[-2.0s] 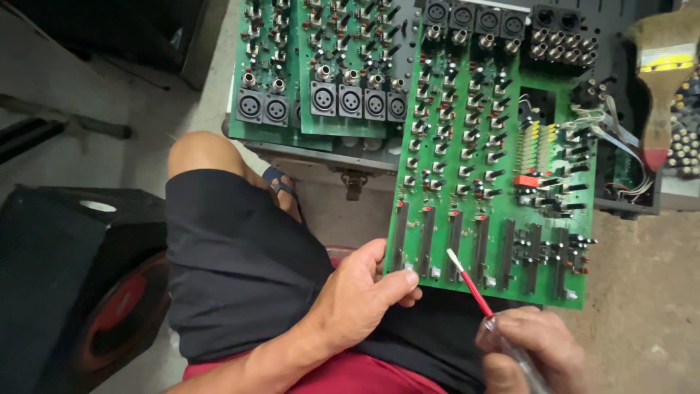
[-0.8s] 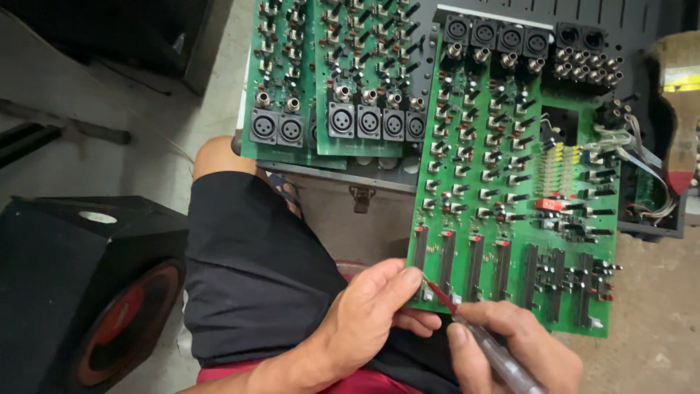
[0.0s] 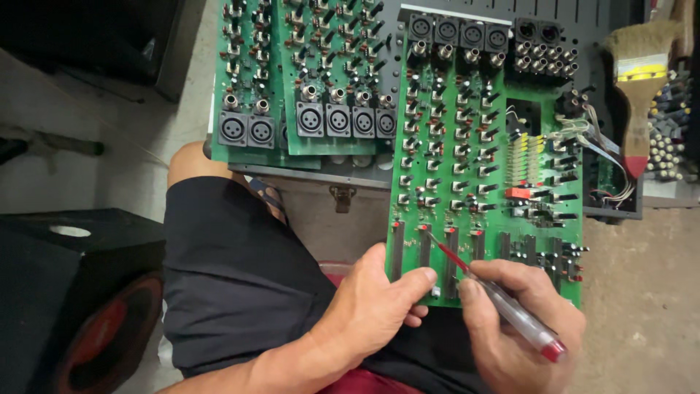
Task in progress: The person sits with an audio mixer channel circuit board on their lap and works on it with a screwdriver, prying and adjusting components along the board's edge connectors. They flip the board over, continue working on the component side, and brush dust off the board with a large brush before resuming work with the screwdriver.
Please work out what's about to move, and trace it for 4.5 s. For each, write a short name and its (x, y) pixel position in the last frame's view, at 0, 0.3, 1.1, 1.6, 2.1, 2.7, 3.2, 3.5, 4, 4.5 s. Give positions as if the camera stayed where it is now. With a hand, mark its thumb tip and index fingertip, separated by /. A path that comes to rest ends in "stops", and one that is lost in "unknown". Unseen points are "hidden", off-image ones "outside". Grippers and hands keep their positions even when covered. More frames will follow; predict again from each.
red screwdriver with clear handle: (494, 295) (497, 314) (585, 325) (453, 312) (454, 243) (448, 344) (416, 366) (407, 338) (461, 309) (457, 280)
left hand: (431, 272)/(427, 269) (435, 282)/(434, 273) (390, 256)/(419, 268) (391, 272)/(413, 280) (394, 270)/(417, 276) (395, 272)/(419, 278) (392, 275)/(416, 279) (393, 275)/(417, 278) (398, 289)/(398, 260) (407, 278)/(382, 251)
right hand: (470, 282)/(485, 268) (468, 295)/(478, 284) (527, 302)/(525, 305) (444, 308)/(440, 285) (444, 240)/(448, 227) (439, 334)/(447, 285) (407, 351)/(438, 292) (402, 327)/(445, 259) (439, 301)/(454, 243) (438, 275)/(446, 216)

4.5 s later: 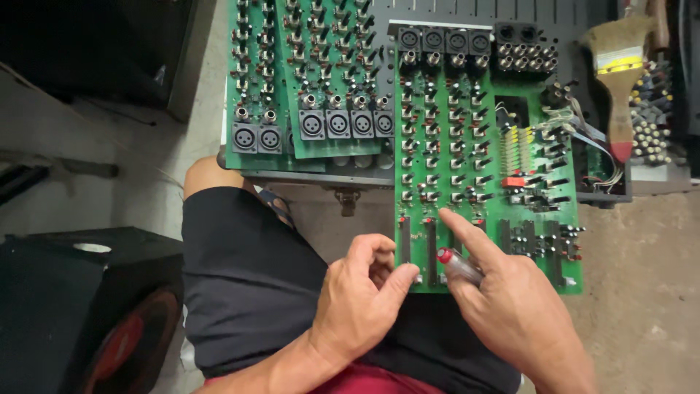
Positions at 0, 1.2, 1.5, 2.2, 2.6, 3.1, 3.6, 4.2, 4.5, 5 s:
red screwdriver with clear handle: (462, 267) (468, 320) (446, 319) (607, 320) (607, 310) (535, 330) (555, 270) (564, 207) (589, 239) (595, 252)
left hand: (413, 269)/(388, 245) (442, 280)/(434, 225) (439, 275)/(430, 221) (433, 273)/(422, 221) (441, 276)/(431, 225) (481, 334)/(489, 271) (465, 321)/(473, 264) (463, 319)/(470, 264) (468, 321)/(483, 267) (490, 300)/(482, 235)
right hand: (443, 264)/(447, 208) (462, 305)/(469, 270) (452, 331)/(461, 258) (525, 298)/(525, 261) (570, 287)/(560, 280) (522, 322)/(532, 309) (506, 266)/(549, 257) (503, 219)/(561, 188) (548, 239)/(584, 221) (566, 250)/(591, 237)

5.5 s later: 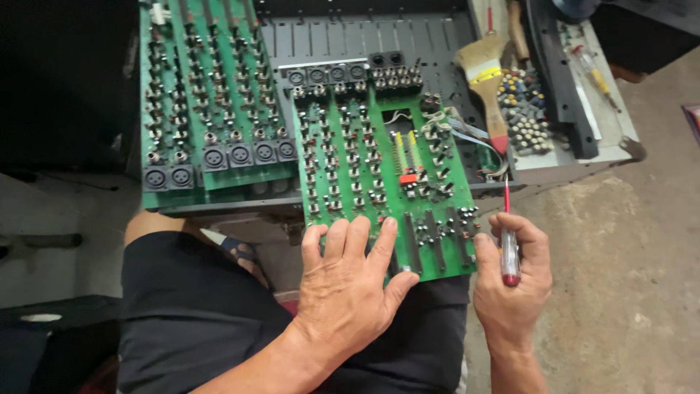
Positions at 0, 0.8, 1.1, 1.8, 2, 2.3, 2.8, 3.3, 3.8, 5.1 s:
red screwdriver with clear handle: (509, 230) (495, 224) (494, 223) (487, 210) (487, 210) (509, 220) (513, 254) (509, 250) (522, 254) (486, 249)
left hand: (414, 280)/(392, 225) (446, 301)/(434, 238) (445, 291)/(432, 229) (449, 275)/(429, 216) (451, 275)/(429, 213) (446, 288)/(424, 221) (399, 307)/(390, 249) (401, 302)/(402, 253) (399, 292)/(401, 252) (402, 291)/(405, 247)
right hand: (483, 239)/(503, 220) (463, 239)/(489, 210) (461, 238)/(486, 209) (455, 214)/(479, 196) (456, 209)/(480, 195) (496, 210)/(501, 194) (508, 249)/(509, 245) (500, 243)/(505, 237) (509, 243)/(507, 244) (469, 238)/(475, 235)

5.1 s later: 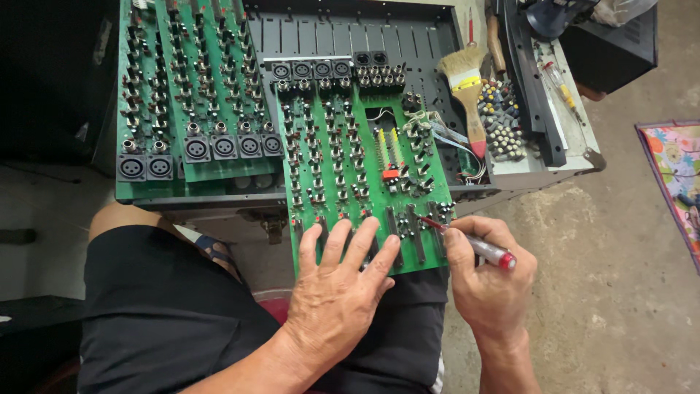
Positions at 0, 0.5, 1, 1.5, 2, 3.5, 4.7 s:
red screwdriver with clear handle: (468, 241) (484, 246) (485, 241) (456, 242) (453, 246) (433, 237) (437, 245)
left hand: (388, 283)/(391, 240) (390, 281)/(393, 241) (392, 285)/(385, 230) (383, 284)/(384, 240) (381, 281)/(381, 239) (374, 283)/(374, 243) (369, 283)/(357, 235)
right hand: (452, 230)/(458, 228) (467, 233)/(464, 233) (472, 231)/(474, 224) (442, 236)/(443, 228) (438, 233)/(436, 234) (420, 231)/(423, 226) (416, 233)/(419, 236)

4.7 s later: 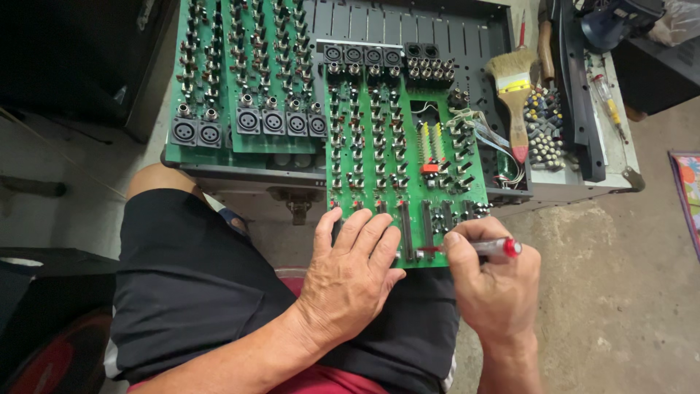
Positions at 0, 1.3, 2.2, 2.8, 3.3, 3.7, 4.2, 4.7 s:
red screwdriver with clear handle: (472, 248) (442, 238) (446, 250) (450, 235) (418, 236) (402, 236) (402, 239) (424, 240)
left hand: (399, 277)/(395, 229) (383, 275)/(389, 234) (380, 273)/(371, 223) (380, 274)/(356, 218) (372, 272)/(344, 214) stops
right hand: (453, 235)/(454, 238) (426, 233)/(432, 224) (423, 243)/(426, 244) (432, 229)/(440, 219) (401, 231)/(408, 221) (385, 229)/(393, 221) (385, 233)/(392, 225) (401, 234)/(403, 235)

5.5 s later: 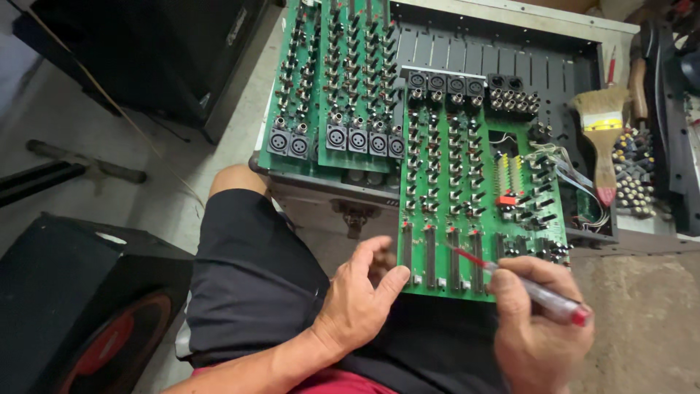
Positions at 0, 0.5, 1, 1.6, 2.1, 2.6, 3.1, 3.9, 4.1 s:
red screwdriver with clear handle: (522, 283) (475, 320) (443, 333) (441, 288) (475, 241) (475, 265) (463, 275) (461, 278) (465, 274)
left hand: (404, 271)/(391, 244) (407, 282)/(419, 267) (408, 280)/(419, 267) (407, 279)/(419, 267) (407, 278)/(419, 267) (409, 273)/(419, 265) (414, 250)/(409, 255) (409, 238)/(405, 242) (408, 238)/(406, 242)
right hand: (502, 273)/(512, 262) (460, 308)/(465, 300) (428, 314)/(434, 306) (425, 278)/(435, 269) (454, 231)/(460, 232) (456, 259)/(459, 260) (447, 267)/(456, 257) (447, 274)/(451, 260) (447, 268)/(456, 257)

